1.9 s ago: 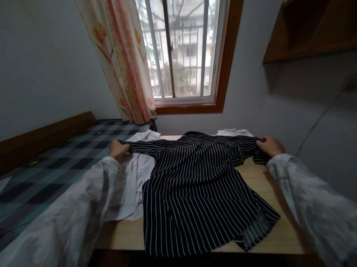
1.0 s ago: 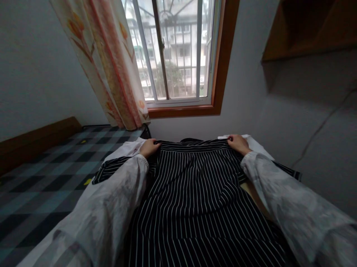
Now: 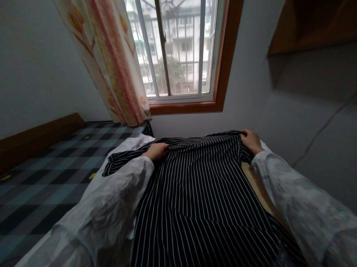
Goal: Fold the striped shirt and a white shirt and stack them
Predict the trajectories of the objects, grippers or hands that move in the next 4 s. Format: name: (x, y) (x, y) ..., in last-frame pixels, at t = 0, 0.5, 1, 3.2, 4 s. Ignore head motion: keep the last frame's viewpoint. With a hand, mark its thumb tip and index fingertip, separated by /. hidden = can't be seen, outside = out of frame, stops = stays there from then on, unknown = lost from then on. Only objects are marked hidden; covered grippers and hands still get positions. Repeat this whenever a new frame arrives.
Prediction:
black shirt with white stripes: (195, 193) (200, 192) (200, 180) (202, 193) (204, 196)
left hand: (168, 151)/(167, 151) (185, 176)/(183, 163) (187, 168)/(184, 156) (152, 187)/(158, 188) (158, 229)/(146, 223)
right hand: (240, 134)/(239, 133) (219, 178)/(213, 164) (211, 168)/(208, 155) (248, 182)/(254, 185) (251, 192)/(258, 186)

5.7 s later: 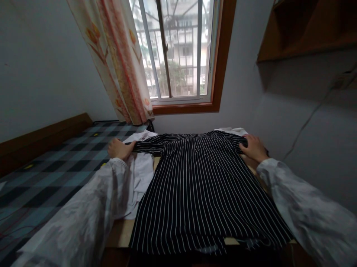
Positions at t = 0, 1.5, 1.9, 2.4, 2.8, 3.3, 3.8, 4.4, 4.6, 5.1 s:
black shirt with white stripes: (198, 182) (199, 185) (198, 186) (193, 184) (192, 185) (191, 182) (186, 177) (186, 176) (187, 175) (191, 179)
left hand: (136, 142)/(125, 142) (175, 129)/(174, 126) (179, 146)/(174, 146) (161, 154)/(160, 154) (159, 159)/(159, 158) (169, 154)/(165, 155) (167, 157)/(166, 157) (157, 156)/(160, 151) (159, 155)/(163, 152) (170, 156)/(168, 156)
right hand: (240, 145)/(241, 137) (212, 171)/(207, 158) (210, 157)/(208, 149) (204, 148)/(207, 146) (209, 142)/(208, 143) (189, 141)/(189, 140) (170, 140)/(173, 140) (172, 135)/(173, 131) (175, 153)/(171, 145) (201, 161)/(198, 150)

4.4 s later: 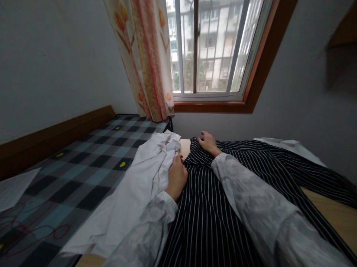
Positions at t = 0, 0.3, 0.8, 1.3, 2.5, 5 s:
black shirt with white stripes: (215, 194) (219, 197) (224, 203) (227, 207) (236, 211) (233, 203)
left hand: (181, 164)/(185, 158) (185, 164)/(189, 161) (197, 167)/(194, 166) (197, 169)/(192, 161) (206, 182)/(204, 165) (220, 157)/(214, 155)
right hand: (198, 138)/(199, 133) (202, 163)/(197, 151) (238, 180)/(233, 163) (243, 175)/(239, 160) (326, 174)/(335, 174) (266, 167)/(265, 157)

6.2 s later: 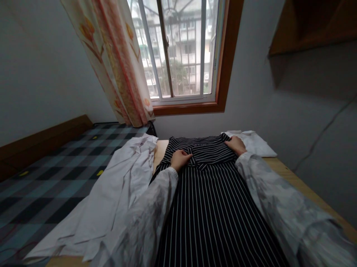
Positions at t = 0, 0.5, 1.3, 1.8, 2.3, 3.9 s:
left hand: (192, 154)/(188, 158) (170, 154)/(165, 154) (167, 160)/(161, 162) (161, 157)/(160, 163) (160, 159)/(158, 162) (169, 155)/(167, 156)
right hand: (225, 142)/(229, 142) (230, 153)/(235, 156) (225, 156)/(228, 151) (233, 168)/(234, 169) (241, 166)/(244, 169) (209, 159)/(210, 149)

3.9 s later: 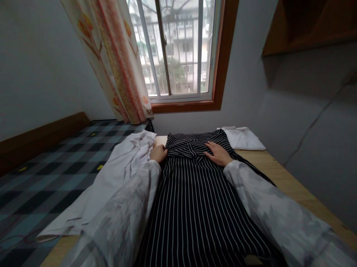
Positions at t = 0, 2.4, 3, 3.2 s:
right hand: (204, 153)/(205, 144) (186, 157)/(190, 148) unknown

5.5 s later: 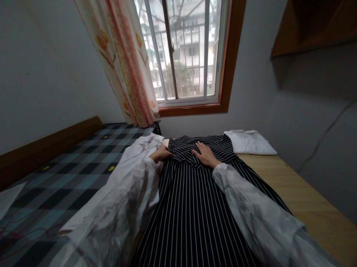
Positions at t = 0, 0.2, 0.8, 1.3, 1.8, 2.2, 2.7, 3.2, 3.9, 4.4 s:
black shirt with white stripes: (200, 189) (201, 190) (206, 189) (207, 188) (206, 189) (202, 188) (202, 184) (203, 184) (211, 186) (210, 186)
right hand: (193, 150)/(195, 144) (193, 146)/(193, 144) (190, 149)/(191, 147) (193, 151)/(192, 146) (207, 167)/(206, 156) (201, 158)/(202, 149) (200, 155)/(201, 146) (186, 147)/(189, 150) (196, 149)/(198, 147) (200, 148)/(200, 148)

